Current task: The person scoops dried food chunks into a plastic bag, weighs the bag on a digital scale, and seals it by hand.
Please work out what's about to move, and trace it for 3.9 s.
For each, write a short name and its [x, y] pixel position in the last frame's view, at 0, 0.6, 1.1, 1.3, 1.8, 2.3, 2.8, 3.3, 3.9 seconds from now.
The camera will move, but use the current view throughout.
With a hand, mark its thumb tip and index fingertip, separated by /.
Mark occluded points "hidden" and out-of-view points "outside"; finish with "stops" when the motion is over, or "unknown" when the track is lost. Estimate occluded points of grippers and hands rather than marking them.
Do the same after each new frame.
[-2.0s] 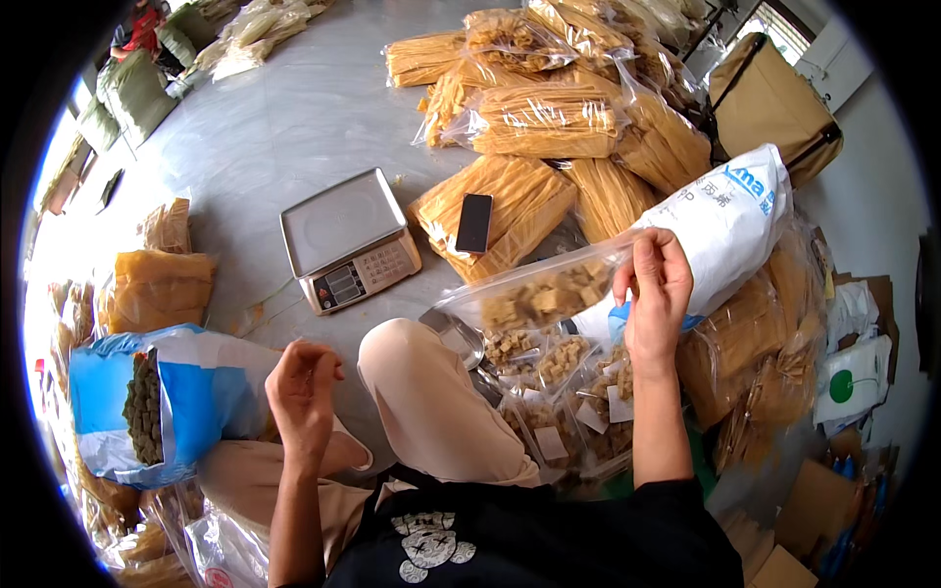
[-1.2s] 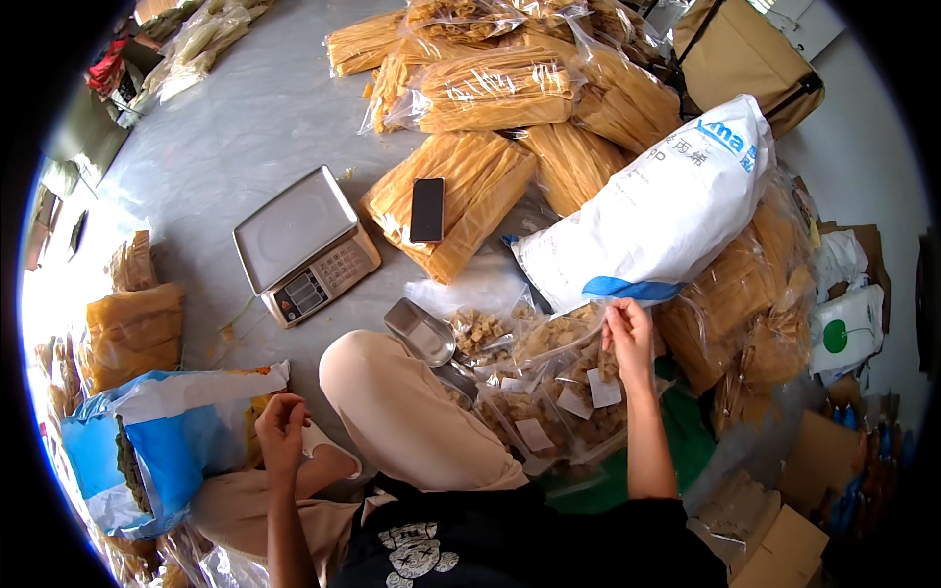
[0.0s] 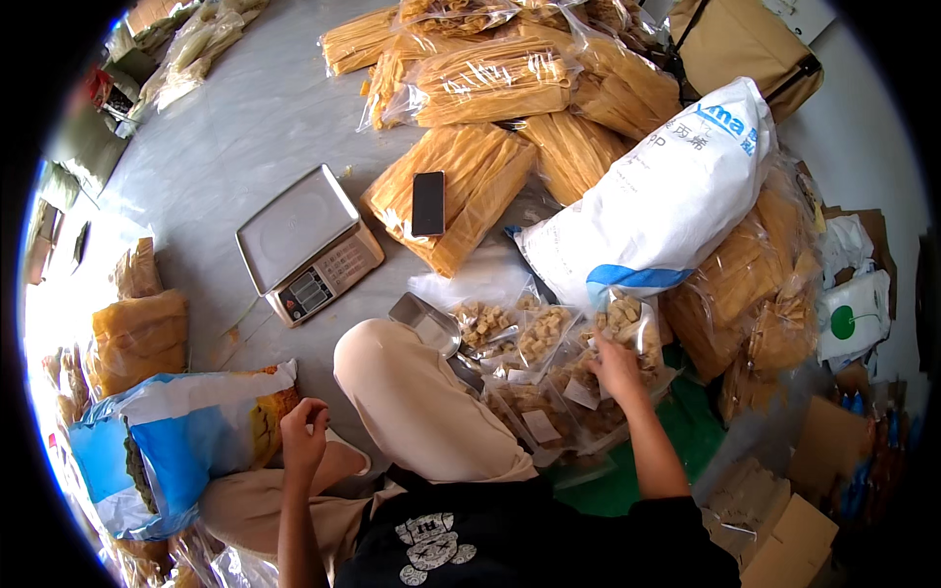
clear zip bag of food chunks: [623, 323] [647, 340] [647, 340] [647, 340] hidden hidden hidden hidden hidden
clear plastic zip bag: hidden hidden hidden [481, 299] [472, 297] [460, 296] [389, 281] [302, 447] [334, 455]
left hand: [323, 413]/[324, 410] [334, 435]/[333, 431] [345, 448]/[345, 443] [348, 447]/[347, 441] [348, 451]/[346, 447] [342, 438]/[341, 432] [320, 422]/[319, 414] [327, 435]/[332, 416] [339, 449]/[352, 438]
right hand: [590, 360]/[595, 333] [515, 326]/[506, 310] [495, 363]/[492, 348] [484, 344]/[493, 343] [483, 315]/[483, 316] [487, 304]/[491, 303] [421, 274]/[422, 251] [334, 437]/[315, 430] [349, 452]/[353, 445]

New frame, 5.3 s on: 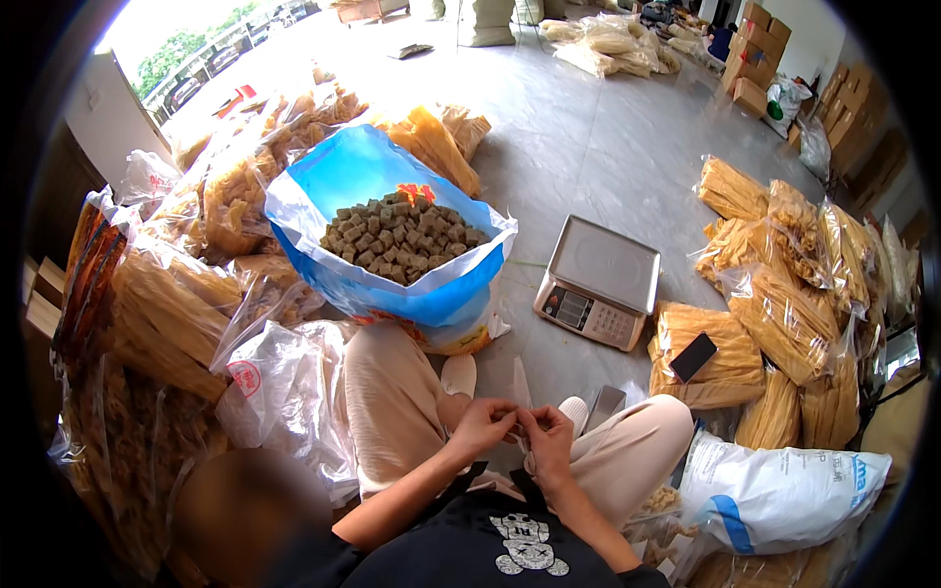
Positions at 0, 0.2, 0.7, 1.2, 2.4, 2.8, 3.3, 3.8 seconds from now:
clear plastic zip bag: [520, 404] [516, 400] [511, 392] [539, 402] [525, 394] [552, 372] [520, 325] [526, 372]
metal scoop: [606, 407] [606, 407] [606, 407] [606, 407] hidden [546, 186] [471, 226] [459, 262]
left hand: [516, 414]/[523, 414] [511, 410]/[518, 408] [491, 381]/[497, 380] [528, 374]/[527, 371] [506, 378]/[504, 375] [529, 359]/[529, 357] [470, 306]/[481, 303] [483, 352]/[495, 347]
right hand: [521, 408]/[521, 415] [521, 409]/[525, 418] [532, 399]/[540, 405] [567, 392]/[569, 372] [623, 444]/[628, 447] [666, 270]/[653, 233] [520, 215]/[516, 216] [503, 251]/[510, 260]

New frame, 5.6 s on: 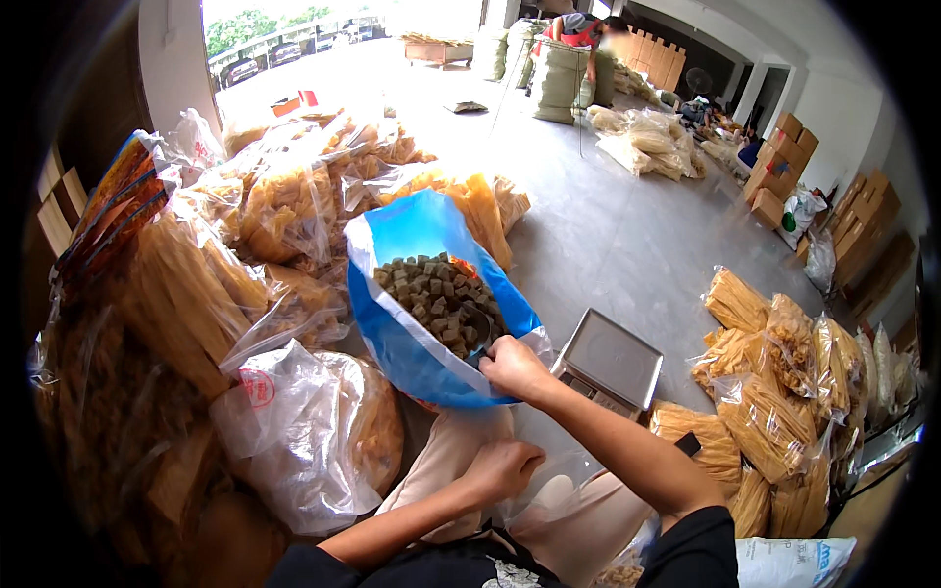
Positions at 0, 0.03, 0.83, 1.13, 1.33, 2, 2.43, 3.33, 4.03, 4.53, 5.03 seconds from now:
clear plastic zip bag: [547, 482] [547, 482] [560, 478] [564, 484] [558, 479] [553, 453] [561, 476] [629, 377] [592, 367] [591, 368] [609, 358]
metal scoop: [470, 326] [470, 326] [490, 331] [503, 340] [527, 346] [635, 470] [591, 495] [659, 367] [638, 353] [668, 396] [672, 384]
left hand: [542, 459]/[541, 457] [541, 458]/[540, 456] [547, 463]/[544, 460] [553, 464]/[546, 463] [554, 447]/[545, 447] [564, 412]/[561, 411] [570, 455]/[565, 454] [607, 370]/[606, 358] [579, 381]/[574, 372] [575, 367]/[560, 375] [583, 396]/[571, 379]
right hand: [487, 360]/[496, 365] [486, 361]/[494, 366] [542, 383]/[534, 395] [566, 401]/[554, 394] [588, 415]/[579, 404] [669, 534]/[671, 516] [621, 529]/[617, 527] [672, 391]/[673, 393] [644, 393]/[649, 375] [682, 458]/[695, 439] [675, 457]/[689, 447]

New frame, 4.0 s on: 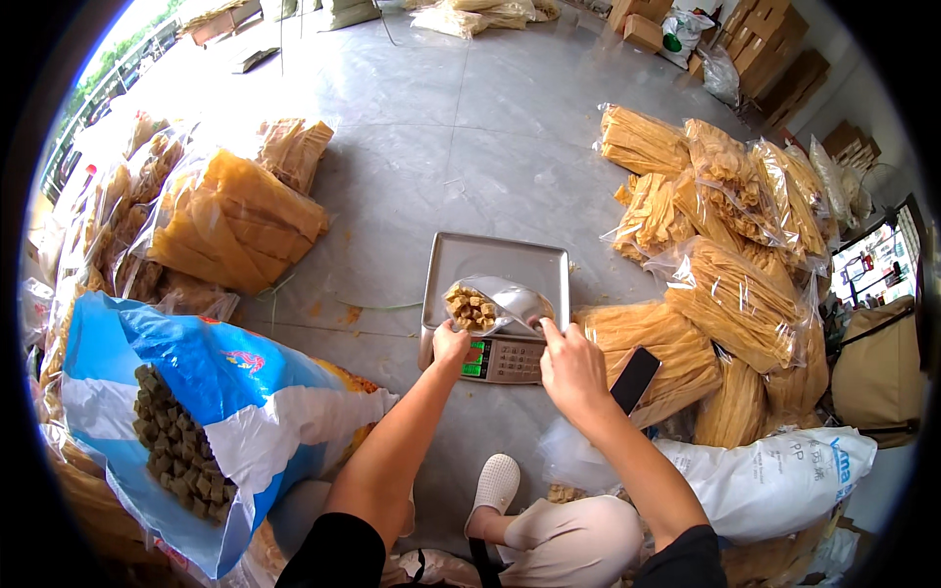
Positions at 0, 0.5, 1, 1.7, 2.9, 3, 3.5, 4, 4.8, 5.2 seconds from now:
clear plastic zip bag: [475, 307] [473, 312] [475, 321] [475, 321] [477, 317] [478, 317] [499, 402] [464, 561] outside outside
metal scoop: [515, 303] [585, 371] [582, 371] [604, 430] [513, 431] [512, 431] [520, 446] stops
left hand: [466, 331]/[458, 319] [452, 320]/[441, 331] [464, 384]/[438, 363] [334, 569]/[343, 572] [434, 315]/[435, 312] [438, 307]/[440, 304] [446, 387]/[453, 383] [345, 497]/[355, 502] [487, 565]/[486, 561] [485, 574]/[481, 568]
right hand: [549, 354]/[548, 322] [633, 459]/[647, 424] [619, 478]/[640, 447] [637, 496]/[648, 470] [536, 479]/[541, 467] [535, 480]/[541, 465] [564, 413]/[575, 375] [562, 515]/[567, 510] [522, 570]/[518, 562] [514, 579]/[511, 572]

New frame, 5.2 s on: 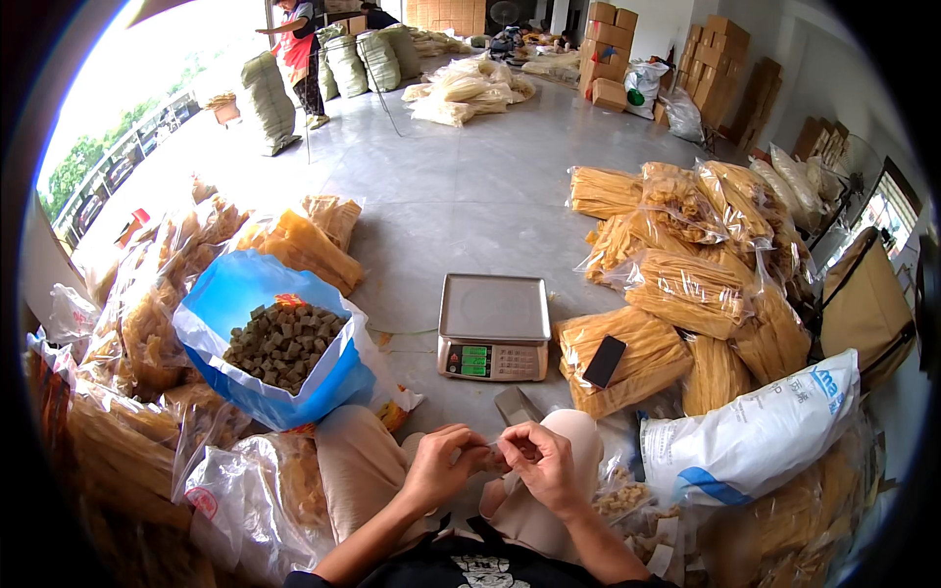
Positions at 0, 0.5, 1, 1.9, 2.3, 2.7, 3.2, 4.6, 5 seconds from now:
clear plastic zip bag: [493, 459] [500, 457] [494, 455] [508, 434] [513, 449] [510, 447] [554, 432] [681, 545] [698, 541]
left hand: [485, 453]/[482, 447] [493, 452]/[492, 448] [488, 452]/[487, 443] [507, 442]/[499, 417] [506, 435]/[508, 429] [500, 438]/[500, 433] [470, 423]/[472, 421] [483, 410]/[484, 410] [455, 426]/[456, 425]
right hand: [505, 444]/[504, 443] [506, 444]/[507, 442] [499, 445]/[500, 441] [532, 417]/[539, 424] [519, 431]/[526, 431] [518, 432]/[525, 432] [630, 419]/[632, 422] [671, 522]/[678, 518] [568, 473]/[566, 470]

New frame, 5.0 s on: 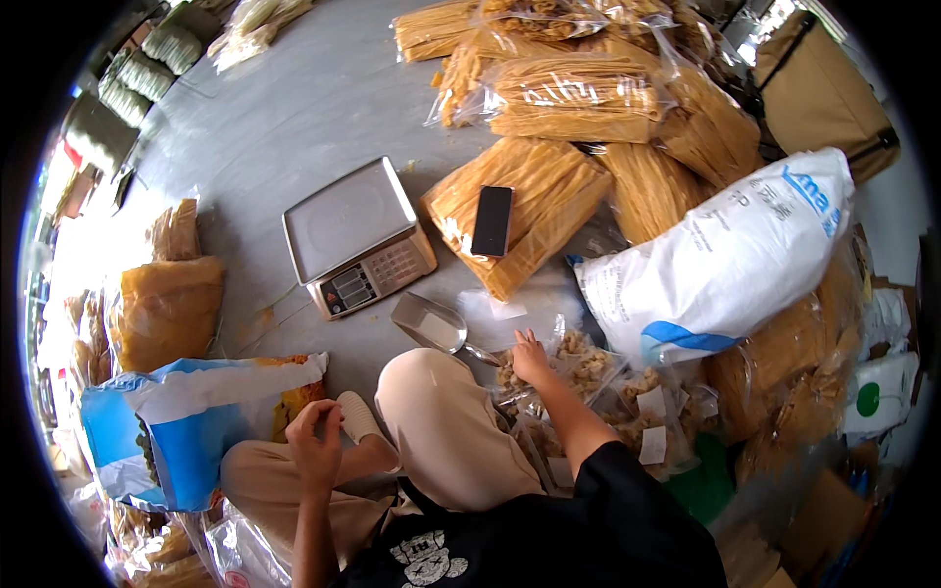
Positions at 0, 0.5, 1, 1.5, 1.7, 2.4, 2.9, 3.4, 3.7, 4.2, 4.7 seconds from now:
clear plastic zip bag: [518, 309] [515, 318] [344, 339] [317, 397] [315, 405] [332, 413] [263, 473] [279, 493] [289, 500] [296, 508] [299, 504]
metal scoop: [431, 323] [431, 323] [431, 323] [431, 323] [431, 323] [445, 318] [434, 292] [135, 429] [154, 396] [183, 397] [204, 408]
left hand: [332, 410]/[334, 407] [338, 413]/[339, 411] [368, 391]/[378, 374] [327, 416]/[342, 408] [297, 404]/[305, 402] [295, 411]/[289, 398] [232, 483]/[227, 481] [246, 503]/[243, 494] [263, 504]/[258, 494] [262, 498]/[256, 489] [271, 501]/[268, 494]
right hand: [518, 356]/[515, 352] [520, 346]/[523, 344] [388, 386]/[376, 374] [332, 428]/[339, 426] [325, 415]/[331, 414] [491, 354]/[499, 341] [473, 333]/[478, 321] [150, 411]/[123, 390] [163, 419]/[170, 419] [171, 384]/[168, 371] [212, 412]/[211, 393]

